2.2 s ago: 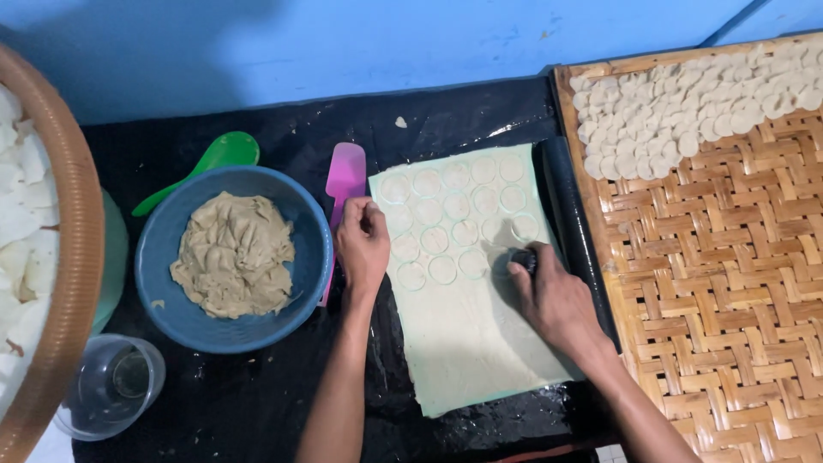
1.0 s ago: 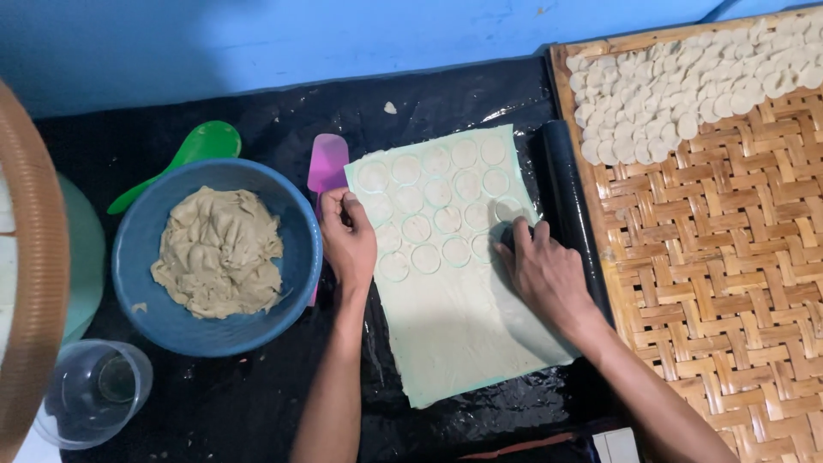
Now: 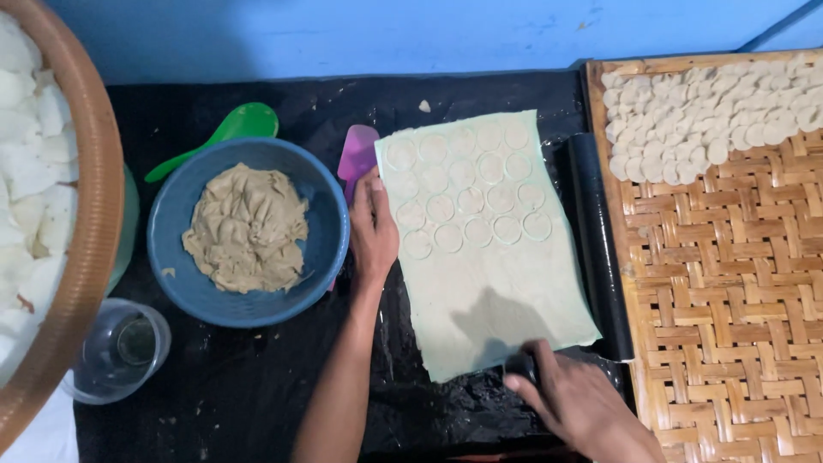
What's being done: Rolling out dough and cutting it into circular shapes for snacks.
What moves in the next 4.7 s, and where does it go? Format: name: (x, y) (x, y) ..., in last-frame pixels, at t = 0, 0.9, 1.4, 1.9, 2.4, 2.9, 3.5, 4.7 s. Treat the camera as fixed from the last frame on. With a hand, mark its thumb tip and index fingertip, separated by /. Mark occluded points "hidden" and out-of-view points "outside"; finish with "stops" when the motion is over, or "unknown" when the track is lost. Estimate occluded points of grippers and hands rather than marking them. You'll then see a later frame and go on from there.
small dark round cutter: (521, 367) (423, 264) (445, 281) (426, 293) (443, 285) (451, 259) (475, 261) (481, 263)
right hand: (511, 381)/(535, 352) (410, 286)/(426, 255) (430, 290)/(459, 269) (414, 308)/(437, 277) (432, 296)/(458, 281) (437, 272)/(461, 248) (461, 272)/(484, 252) (468, 276)/(492, 258)

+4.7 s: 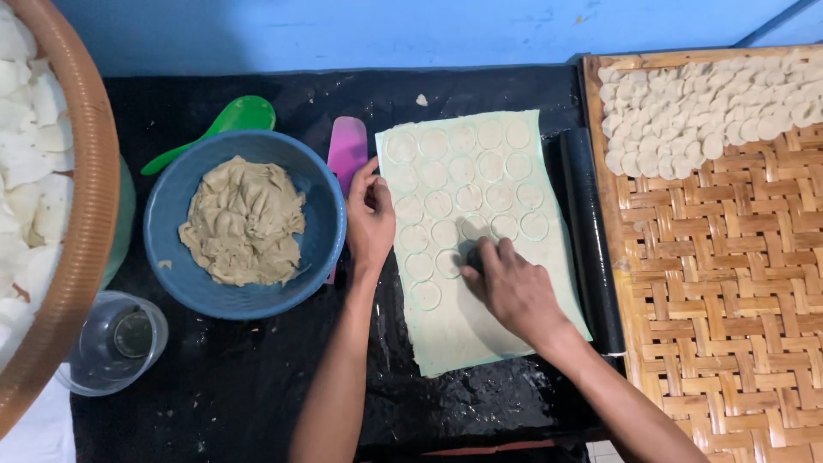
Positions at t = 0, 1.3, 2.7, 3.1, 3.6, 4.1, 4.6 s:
small dark round cutter: (478, 256) (551, 253) (533, 364) (508, 324) (445, 258) (443, 259) (498, 265)
dough sheet on green plastic: (477, 239) (477, 239) (483, 243) (466, 210) stops
right hand: (465, 269)/(490, 251) (538, 255)/(565, 241) (529, 370)/(546, 352) (500, 332)/(518, 307) (431, 273)/(457, 248) (429, 266)/(459, 245) (484, 274)/(511, 252)

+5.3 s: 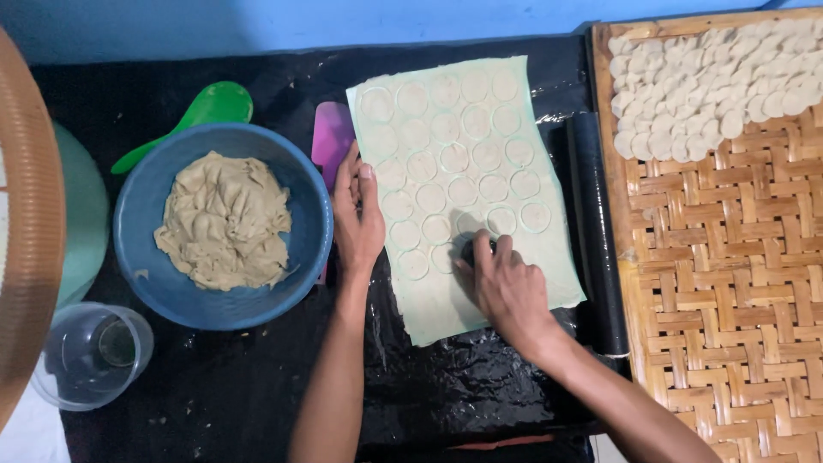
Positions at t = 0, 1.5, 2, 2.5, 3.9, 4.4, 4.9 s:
small dark round cutter: (476, 251) (556, 258) (543, 241) (543, 238) (416, 267) (453, 255) (449, 264)
dough sheet on green plastic: (460, 197) (460, 197) (460, 197) (460, 197) (460, 171) stops
left hand: (367, 167)/(360, 141) (371, 170)/(365, 142) (375, 171)/(367, 143) (375, 171)/(366, 144) (378, 168)/(347, 133) stops
right hand: (461, 262)/(491, 240) (538, 260)/(571, 242) (528, 246)/(560, 240) (530, 241)/(568, 230) (400, 279)/(430, 253) (437, 268)/(469, 256) (430, 273)/(464, 253)

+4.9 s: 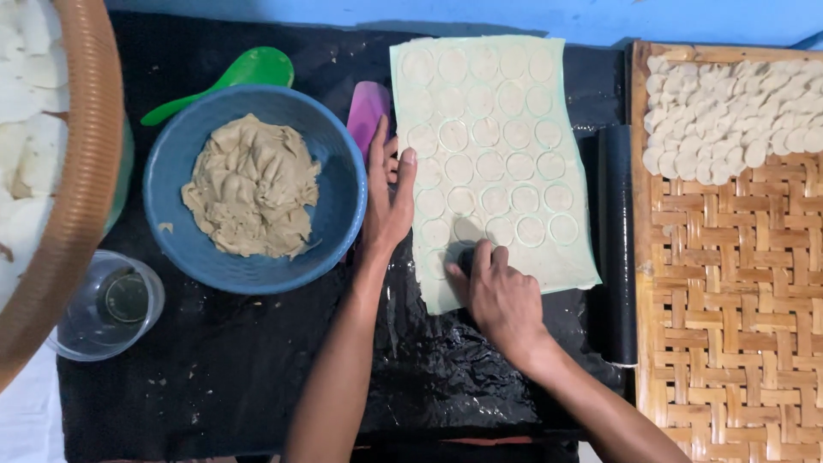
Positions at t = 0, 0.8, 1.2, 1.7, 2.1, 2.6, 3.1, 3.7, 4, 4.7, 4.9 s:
small dark round cutter: (469, 260) (516, 258) (502, 258) (515, 257) (543, 263) (539, 260) (585, 263) (570, 267) (571, 260) (445, 293) (444, 297)
right hand: (450, 266)/(485, 251) (503, 265)/(531, 251) (484, 267)/(519, 252) (503, 260)/(531, 249) (531, 272)/(556, 252) (521, 270)/(549, 249) (568, 266)/(601, 250) (553, 268)/(587, 260) (559, 261)/(591, 259) (425, 303)/(462, 281) (434, 308)/(462, 276)

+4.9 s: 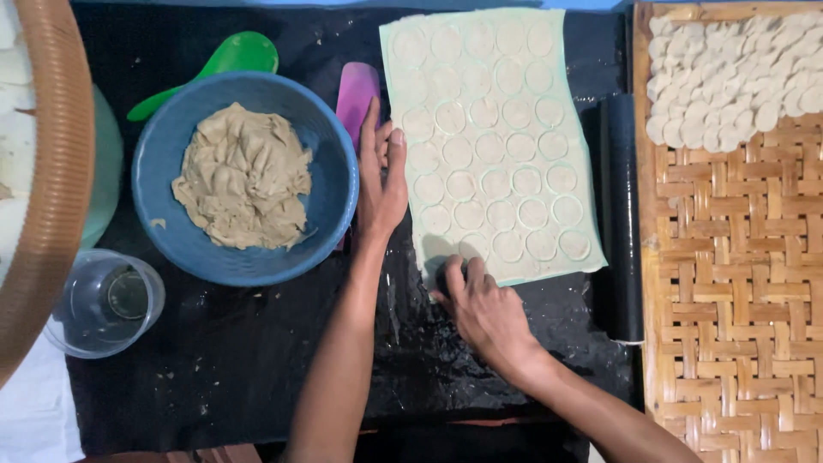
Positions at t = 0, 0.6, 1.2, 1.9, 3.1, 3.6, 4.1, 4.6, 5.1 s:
small dark round cutter: (447, 277) (603, 84) (599, 59) stops
pink spatula: (354, 109) (354, 109) (354, 109) (370, 218) (394, 169) (385, 169) (403, 202) (381, 202) (404, 238)
left hand: (399, 135)/(374, 100) (393, 121)/(396, 97) (381, 135)/(392, 133) (371, 244)/(341, 205) (393, 202)/(384, 170) (390, 201)/(374, 178) (404, 237)/(392, 227) (386, 237)/(375, 229) (401, 264)/(390, 266)
right hand: (437, 288)/(465, 254) (580, 94)/(619, 64) (610, 131)/(654, 100) (610, 148)/(644, 124) (611, 148)/(645, 122) (613, 149)/(645, 125) (614, 152)/(647, 128) (616, 155)/(649, 131) (614, 157)/(645, 136)

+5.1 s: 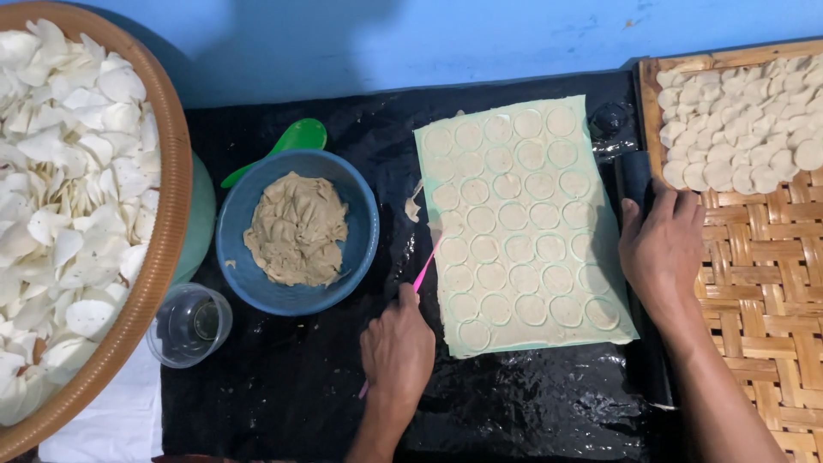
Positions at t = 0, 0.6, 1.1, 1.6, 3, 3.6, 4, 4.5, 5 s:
pink spatula: (419, 279) (420, 279) (408, 281) (420, 304) (405, 326) (418, 358) (400, 354) (420, 363) (413, 361)
left hand: (413, 301)/(406, 303) (416, 303)/(408, 303) (403, 313)/(393, 308) (411, 338)/(404, 330) (398, 366)/(390, 341) (405, 386)/(400, 386) (395, 390)/(387, 369) (413, 391)/(406, 394) (411, 386)/(403, 379)

